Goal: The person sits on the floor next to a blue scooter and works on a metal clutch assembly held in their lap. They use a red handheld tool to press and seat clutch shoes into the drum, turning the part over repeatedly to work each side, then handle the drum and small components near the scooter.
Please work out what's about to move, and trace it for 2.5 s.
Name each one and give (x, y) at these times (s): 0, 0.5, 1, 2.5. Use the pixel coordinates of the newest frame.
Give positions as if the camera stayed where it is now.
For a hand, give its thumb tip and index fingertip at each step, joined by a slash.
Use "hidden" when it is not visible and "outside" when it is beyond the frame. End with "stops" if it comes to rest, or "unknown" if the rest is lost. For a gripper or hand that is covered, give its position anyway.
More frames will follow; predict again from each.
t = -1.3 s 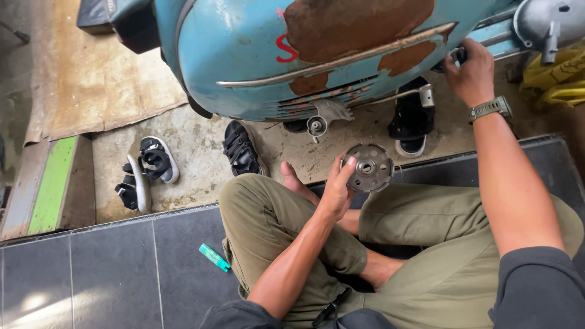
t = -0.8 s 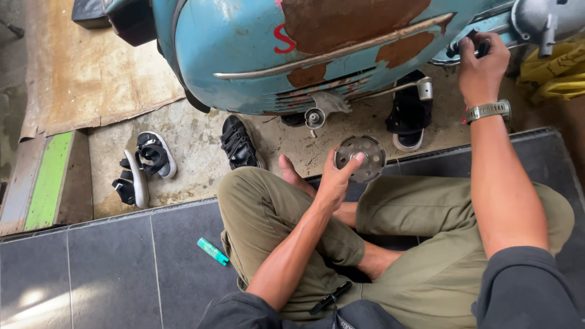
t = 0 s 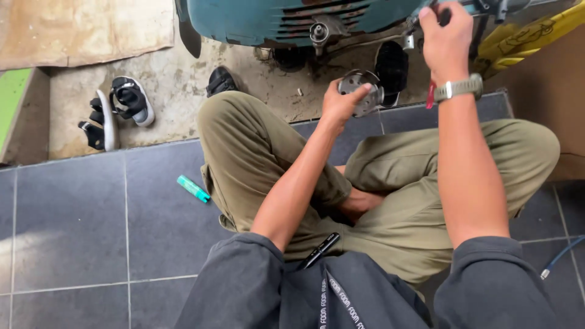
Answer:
round metal clutch drum: (361, 92) (354, 125) (356, 124) (365, 114)
metal clutch tool with red handle: (437, 18) (417, 72) (412, 71) (394, 77)
left hand: (367, 86)/(349, 79) (364, 124)/(348, 106) (361, 127)/(350, 106) (378, 65)/(373, 69)
right hand: (429, 11)/(431, 14) (415, 62)/(416, 66) (405, 65)/(406, 66) (389, 68)/(385, 78)

